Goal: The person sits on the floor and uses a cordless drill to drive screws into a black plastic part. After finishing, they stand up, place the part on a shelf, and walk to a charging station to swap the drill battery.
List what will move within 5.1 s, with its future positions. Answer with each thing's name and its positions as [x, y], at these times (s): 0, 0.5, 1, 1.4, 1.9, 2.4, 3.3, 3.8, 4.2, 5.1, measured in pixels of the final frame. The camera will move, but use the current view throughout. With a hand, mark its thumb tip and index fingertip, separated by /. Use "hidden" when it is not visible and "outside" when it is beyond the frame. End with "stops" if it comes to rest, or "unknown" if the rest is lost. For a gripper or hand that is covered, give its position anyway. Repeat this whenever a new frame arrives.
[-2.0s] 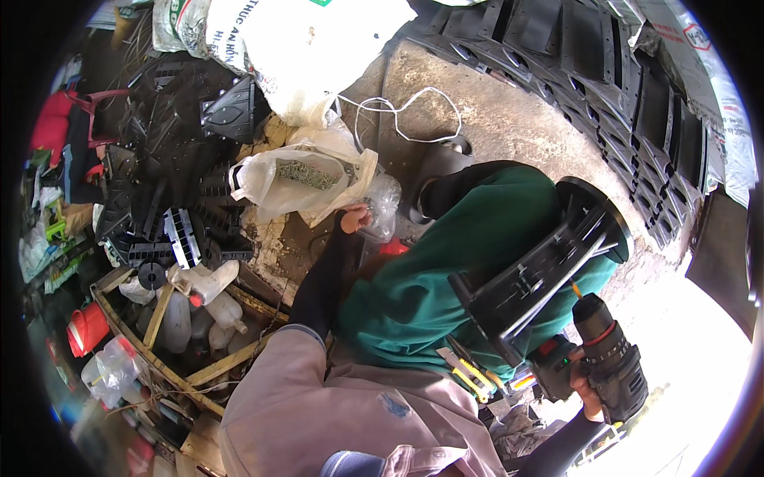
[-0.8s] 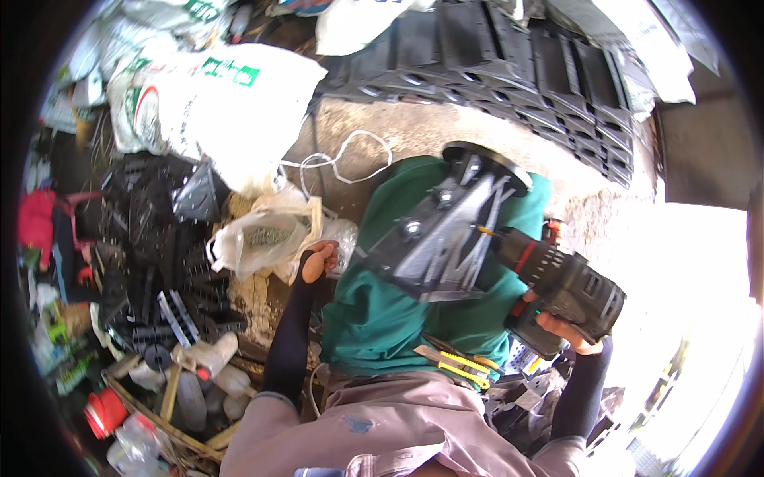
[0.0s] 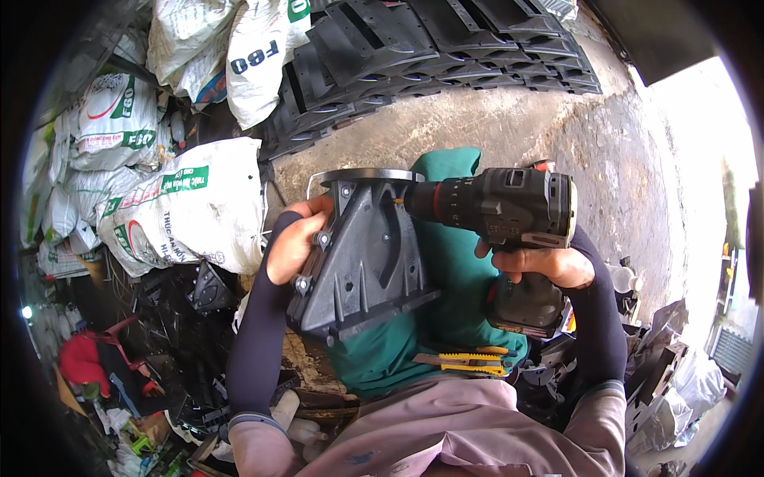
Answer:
black cordless drill: [507, 209] [512, 206] [516, 208] [518, 211] [524, 207] [503, 209] [489, 256] [498, 225] [492, 212] [620, 261]
black plastic part with round base: [361, 254] [370, 258] [372, 266] [374, 272] [371, 272] [351, 273] [347, 286] [332, 267] [348, 275] [302, 151]
left hand: [323, 215]/[341, 208] [347, 221]/[350, 209] [326, 208]/[347, 206] [347, 236]/[352, 216] [360, 225]/[366, 216] [292, 208]/[345, 208] [346, 274]/[355, 237] [347, 248]/[361, 209] [343, 239]/[359, 218] [360, 252]/[375, 223]
right hand: [500, 261]/[484, 223] [502, 256]/[486, 232] [502, 260]/[487, 229] [506, 261]/[497, 237] [511, 257]/[500, 238] [497, 272]/[489, 247] [501, 296]/[485, 256] [497, 282]/[477, 256] [488, 272]/[478, 253] [594, 301]/[593, 253]

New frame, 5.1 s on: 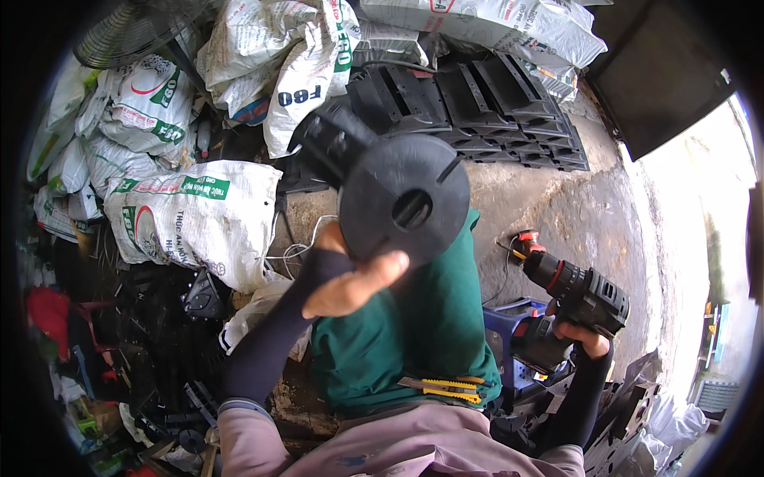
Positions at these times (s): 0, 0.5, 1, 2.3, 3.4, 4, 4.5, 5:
black cordless drill: [583, 298] [557, 293] [515, 301] [508, 294] [511, 299] [512, 302] [512, 302] [523, 309]
black plastic part with round base: [376, 179] [386, 243] [387, 254] stops
left hand: [397, 253]/[407, 237] [370, 307]/[368, 298] [299, 318]/[311, 306] [380, 296]/[368, 307] [378, 300]/[372, 306] [374, 303]/[373, 306] [374, 303]/[373, 306] [391, 251]/[375, 235]
right hand: [561, 331]/[560, 294] [539, 327]/[532, 288] [507, 339]/[491, 310] [506, 328]/[486, 310] [508, 307]/[488, 319] [507, 327]/[493, 319] [506, 337]/[490, 319] [521, 318]/[499, 320]

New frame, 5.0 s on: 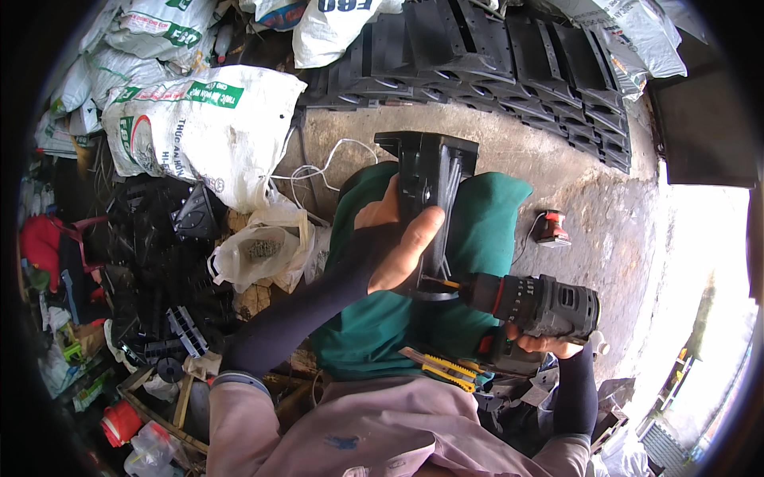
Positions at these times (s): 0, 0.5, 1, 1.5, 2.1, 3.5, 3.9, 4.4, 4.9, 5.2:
black cordless drill: [547, 308] [543, 320] [562, 301] [572, 280] [569, 267] [572, 265] [572, 264] [571, 254] stops
left hand: [439, 216]/[416, 185] [434, 216]/[418, 192] [311, 190]/[326, 185] [343, 219]/[353, 208] [400, 236]/[407, 218] [416, 239]/[414, 229] [417, 235]/[417, 225] [416, 234]/[421, 226] [412, 238]/[413, 226] [410, 235]/[414, 226]
right hand: [543, 316]/[519, 310] [518, 345]/[511, 318] [538, 338]/[537, 292] [545, 326]/[542, 274] [550, 315]/[542, 263] [552, 310]/[540, 253] [552, 308]/[540, 256] [555, 287]/[537, 262] [552, 303]/[537, 249] [550, 307]/[539, 252]

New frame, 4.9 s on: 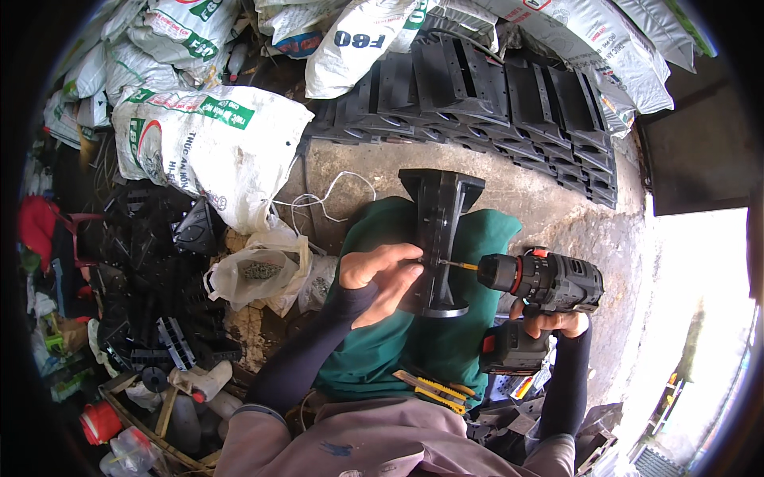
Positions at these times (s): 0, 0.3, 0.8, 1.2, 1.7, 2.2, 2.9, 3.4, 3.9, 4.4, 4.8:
black cordless drill: [553, 283] [553, 286] [554, 282] [552, 283] [551, 285] [547, 323] [538, 335] [547, 308] [571, 291] [563, 287] [562, 284]
black plastic part with round base: [438, 241] [438, 241] [438, 241] [438, 241] [435, 238] [437, 252] [434, 264] [441, 253] stops
left hand: [414, 266]/[416, 255] [412, 263]/[417, 255] [414, 263]/[419, 253] [409, 266]/[417, 253] [386, 137]/[427, 168] [426, 167]/[430, 198] [412, 169]/[429, 203] [315, 232]/[318, 223] [375, 225]/[378, 220] [414, 237]/[417, 226] [422, 238]/[415, 229]
right hand: [538, 326]/[525, 279] [536, 329]/[526, 281] [541, 315]/[526, 290] [535, 327]/[525, 282] [533, 328]/[523, 289] [519, 353]/[514, 327] [516, 370]/[506, 328] [531, 353]/[519, 307] [546, 335]/[538, 290] [541, 328]/[532, 280] [541, 328]/[533, 279]

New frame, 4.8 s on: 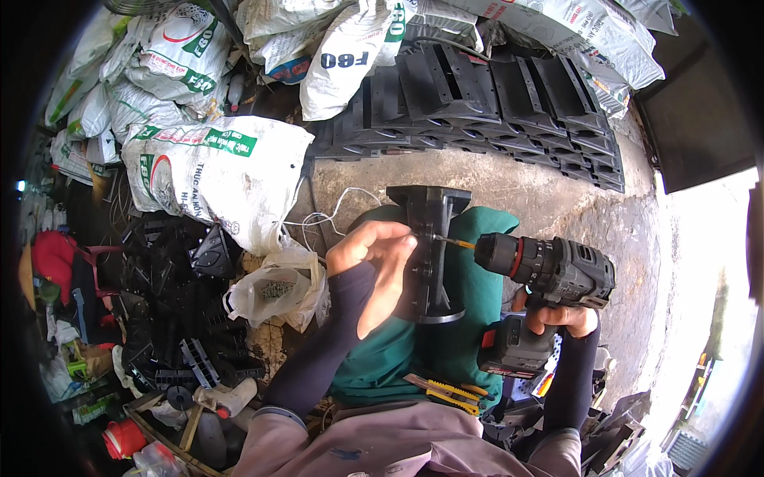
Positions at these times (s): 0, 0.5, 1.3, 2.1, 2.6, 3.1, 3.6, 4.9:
black cordless drill: [559, 272] [559, 271] [558, 258] [556, 259] [567, 279] [584, 267] [584, 253] [578, 289]
black plastic part with round base: [427, 253] [427, 253] [427, 253] [417, 252] [417, 253] [425, 262] [423, 266] [444, 233]
left hand: [408, 240]/[402, 233] [408, 240]/[404, 232] [407, 236]/[410, 228] [388, 173]/[420, 182] [385, 194]/[422, 199] [417, 191]/[427, 201] [423, 180]/[423, 202] [460, 264]/[410, 211]
right hand: [540, 319]/[529, 270] [541, 317]/[529, 268] [543, 302]/[526, 274] [542, 307]/[523, 258] [545, 330]/[531, 303] [564, 313]/[558, 313] [565, 294]/[559, 291] [561, 318]/[557, 311]

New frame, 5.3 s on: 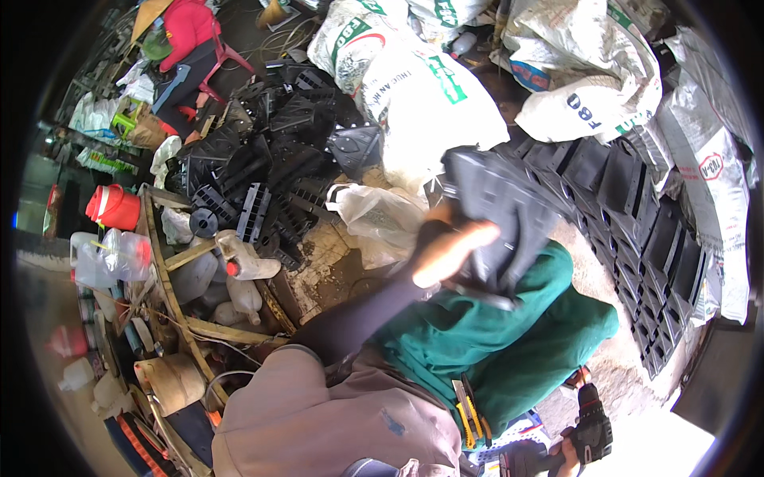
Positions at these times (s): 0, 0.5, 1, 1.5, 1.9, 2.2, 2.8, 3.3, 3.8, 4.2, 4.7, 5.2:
black cordless drill: hidden hidden hidden hidden hidden [629, 401] [650, 395] [574, 336] [559, 316] [551, 303] [555, 282] [547, 282]
black plastic part with round base: [495, 224] [302, 207] [306, 211] [265, 148] hidden hidden hidden hidden hidden hidden hidden hidden
bunch of yellow utility knives: [470, 416] [470, 416] [470, 416] [470, 416] [470, 416] [470, 416] [470, 416] [470, 416] [482, 415] [462, 407] [528, 443] [530, 440]
left hand: [483, 230]/[486, 225] [295, 204]/[301, 205] [297, 209]/[304, 207] [267, 144]/[257, 143] [265, 133]/[254, 126] [283, 131]/[272, 125] [466, 266]/[470, 237] [584, 313]/[607, 303] [613, 230]/[604, 294] [613, 225]/[595, 272] [624, 192]/[601, 251] [573, 158]/[580, 255]

